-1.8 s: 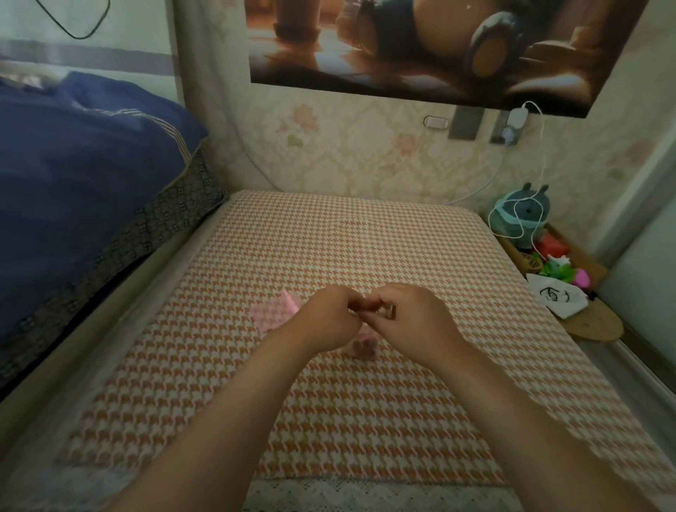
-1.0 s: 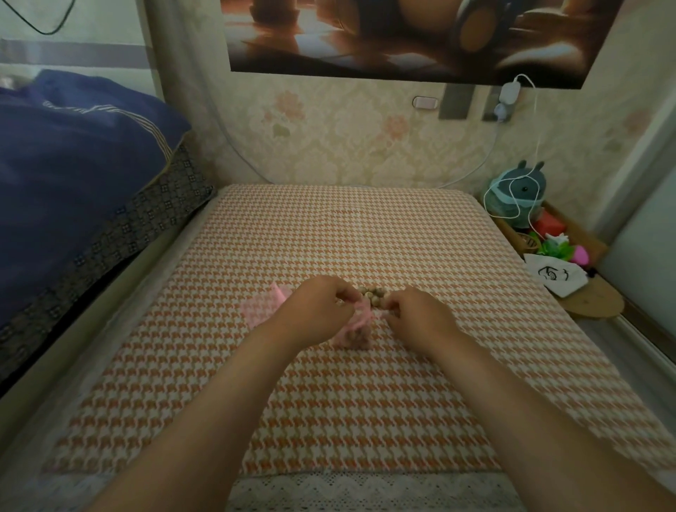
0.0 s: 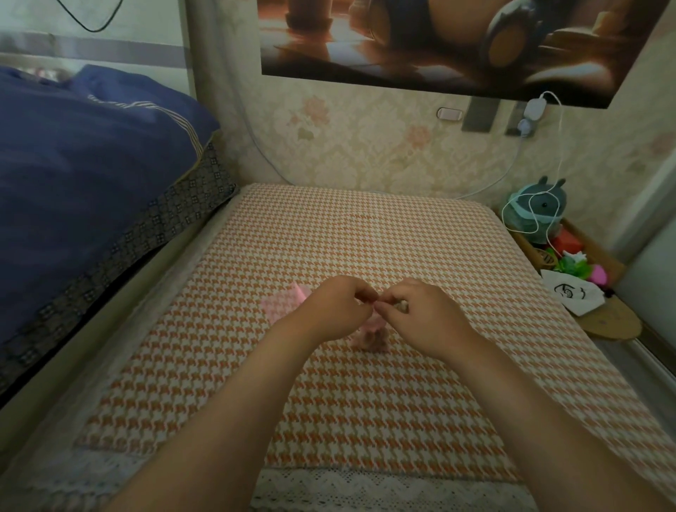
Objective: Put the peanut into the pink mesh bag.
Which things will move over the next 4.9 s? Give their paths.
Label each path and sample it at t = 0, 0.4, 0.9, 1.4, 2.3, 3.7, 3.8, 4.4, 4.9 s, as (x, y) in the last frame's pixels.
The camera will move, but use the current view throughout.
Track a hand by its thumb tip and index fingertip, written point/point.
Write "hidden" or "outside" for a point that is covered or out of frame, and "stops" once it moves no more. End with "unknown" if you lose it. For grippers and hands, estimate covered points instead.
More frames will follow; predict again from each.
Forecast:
pink mesh drawstring bag: (371, 331) (373, 327) (373, 328) (376, 331) (376, 328) (380, 328) (381, 328) (384, 338) (382, 342)
left hand: (370, 302)/(380, 296) (334, 295)/(347, 285) (354, 305)/(355, 303) (388, 306)/(391, 303) (363, 306)/(381, 305) (389, 352)/(389, 302) (386, 346)/(388, 305) (401, 351)/(399, 326) (396, 357)/(394, 335)
right hand: (375, 300)/(375, 308) (385, 302)/(389, 321) (386, 302)/(387, 320) (392, 306)/(384, 317) (412, 316)/(405, 305) (383, 323)/(384, 324) (386, 328)/(387, 327) (391, 333)/(391, 329) (390, 339)/(374, 334)

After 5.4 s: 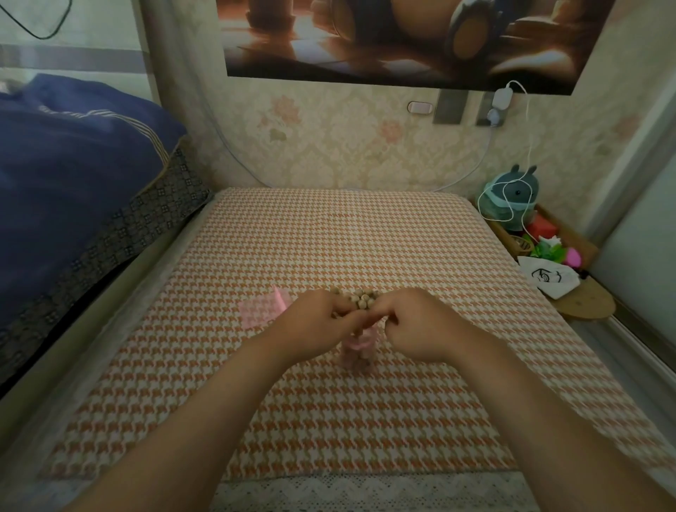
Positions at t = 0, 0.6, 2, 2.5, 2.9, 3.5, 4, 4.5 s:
pink mesh drawstring bag: (358, 352) (348, 337) (347, 338) (348, 335) (346, 339) (346, 337) (345, 340) (344, 343)
left hand: (367, 313)/(360, 329) (341, 319)/(343, 314) (355, 326)/(356, 296) (360, 344)/(359, 300) (357, 309)/(350, 325) (338, 313)/(349, 309) (340, 314)/(352, 311) (341, 316)/(356, 313)
right hand: (383, 323)/(360, 324) (381, 308)/(373, 298) (359, 326)/(352, 322) (355, 329)/(344, 326) (395, 295)/(381, 294) (367, 309)/(364, 305) (343, 305)/(344, 301) (352, 325)/(336, 327)

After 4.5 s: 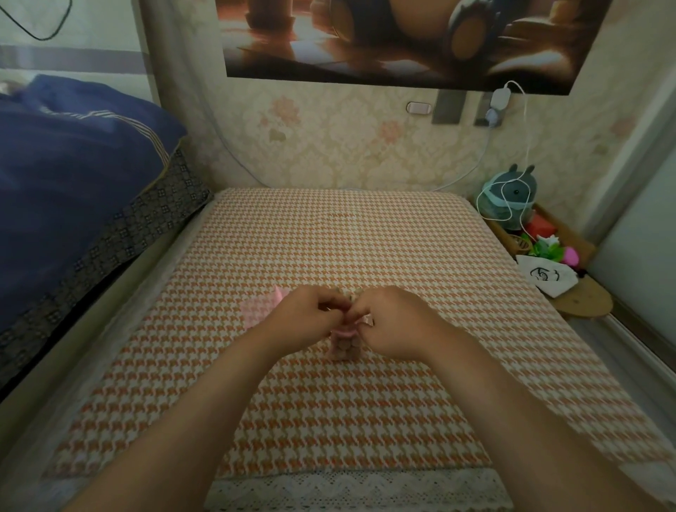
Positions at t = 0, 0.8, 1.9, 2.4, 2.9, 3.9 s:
pink mesh drawstring bag: (345, 341) (348, 333) (340, 320) (338, 303) (348, 322) (356, 323)
left hand: (342, 314)/(357, 312) (344, 331)/(347, 311) (302, 299)/(303, 316) (302, 284)/(302, 294) (314, 296)/(311, 305) (350, 314)/(351, 318)
right hand: (354, 323)/(338, 326) (355, 327)/(350, 321) (374, 297)/(370, 305) (376, 287)/(356, 294) (380, 298)/(370, 306) (357, 315)/(360, 315)

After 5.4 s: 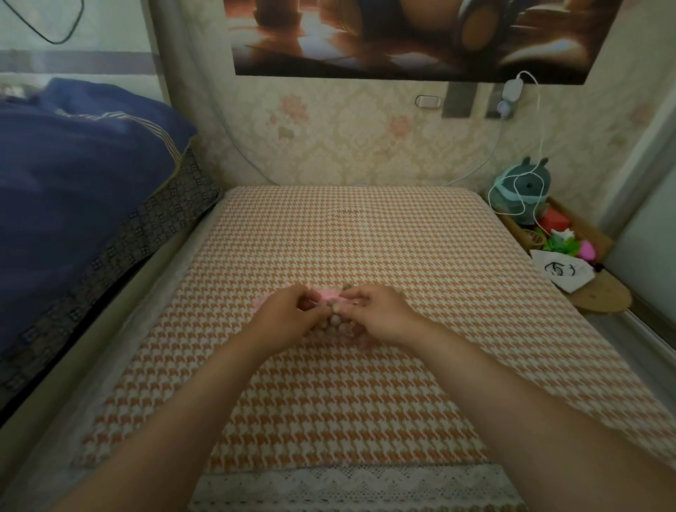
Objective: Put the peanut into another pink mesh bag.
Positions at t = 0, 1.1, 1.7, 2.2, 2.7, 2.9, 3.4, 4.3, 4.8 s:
pink mesh drawstring bag: (334, 314) (223, 313) (224, 333) stops
pink mesh drawstring bag: (261, 301) (249, 306) (293, 319) (291, 299) (284, 285) (283, 285) (311, 324) (319, 343) (340, 341)
pile of peanuts: (360, 293) (360, 293) (360, 293) (360, 293) (337, 289) (334, 290) (371, 335) (384, 342) (392, 346)
left hand: (330, 309)/(322, 305) (274, 312)/(274, 293) (312, 289)/(323, 289) (294, 274)/(285, 298) (291, 273)/(282, 297) (290, 273)/(280, 296) (311, 293)/(300, 316) (320, 304)/(326, 316) (339, 320)/(346, 303)
right hand: (335, 304)/(336, 295) (292, 304)/(287, 299) (331, 291)/(330, 285) (356, 285)/(357, 266) (321, 295)/(329, 271) (322, 290)/(327, 292) (370, 330)/(371, 330) (360, 330)/(351, 338) (335, 305)/(336, 299)

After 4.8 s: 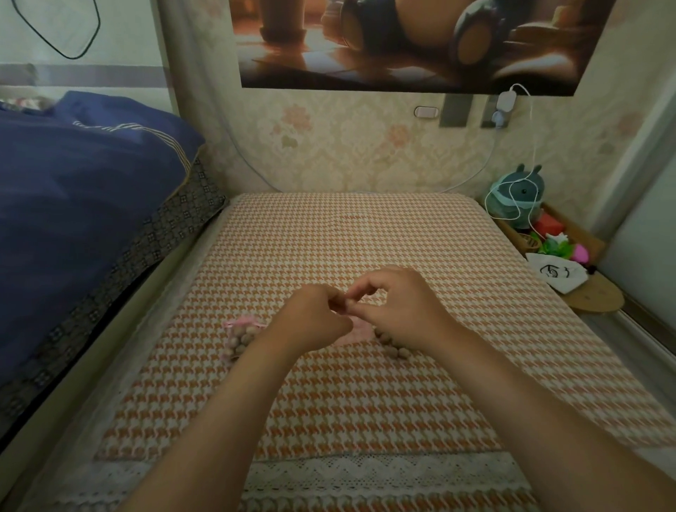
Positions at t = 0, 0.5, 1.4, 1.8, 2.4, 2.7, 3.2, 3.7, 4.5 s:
pink mesh drawstring bag: (359, 329) (355, 338) (366, 326) (363, 327) (358, 323) (346, 322) (355, 325) (357, 315) (385, 297)
left hand: (348, 318)/(354, 302) (351, 309)/(350, 322) (357, 304)/(366, 301) (354, 310)/(362, 302) (345, 304)/(353, 294) (337, 308)/(347, 299) (344, 311)/(355, 301) (358, 297)/(359, 286) (391, 340)/(394, 333)
right hand: (345, 304)/(346, 298) (368, 318)/(357, 323) (420, 309)/(405, 308) (386, 283)/(379, 270) (379, 312)/(371, 304) (373, 324)/(368, 319) (346, 301)/(347, 296) (376, 298)/(359, 297) (406, 288)/(397, 292)

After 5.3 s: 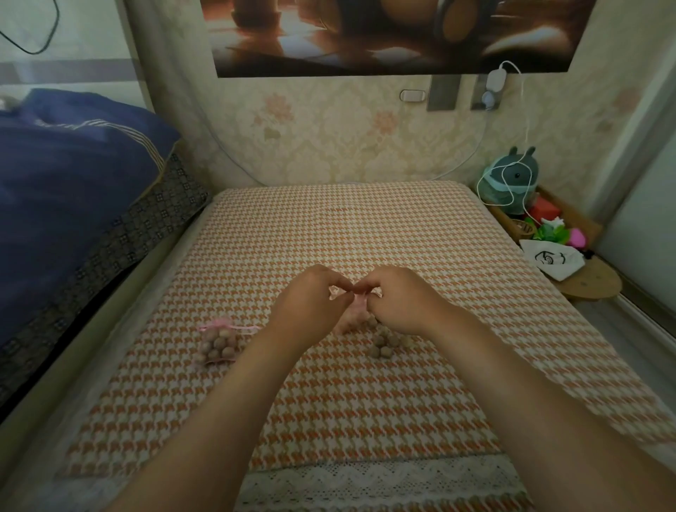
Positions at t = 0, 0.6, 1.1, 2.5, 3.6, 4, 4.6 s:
pink mesh drawstring bag: (354, 312) (342, 303) (341, 311) (341, 315) (343, 312) (340, 318) (355, 310)
left hand: (356, 290)/(356, 285) (331, 291)/(338, 291) (332, 295)/(338, 283) (336, 294)/(343, 285) (338, 298)/(345, 292) (338, 300)/(350, 289) (354, 294)/(356, 286)
right hand: (367, 292)/(351, 288) (373, 299)/(358, 293) (355, 275)/(350, 270) (338, 283)/(332, 259) (339, 277)/(337, 270) (335, 290)/(332, 284) (357, 290)/(359, 303)

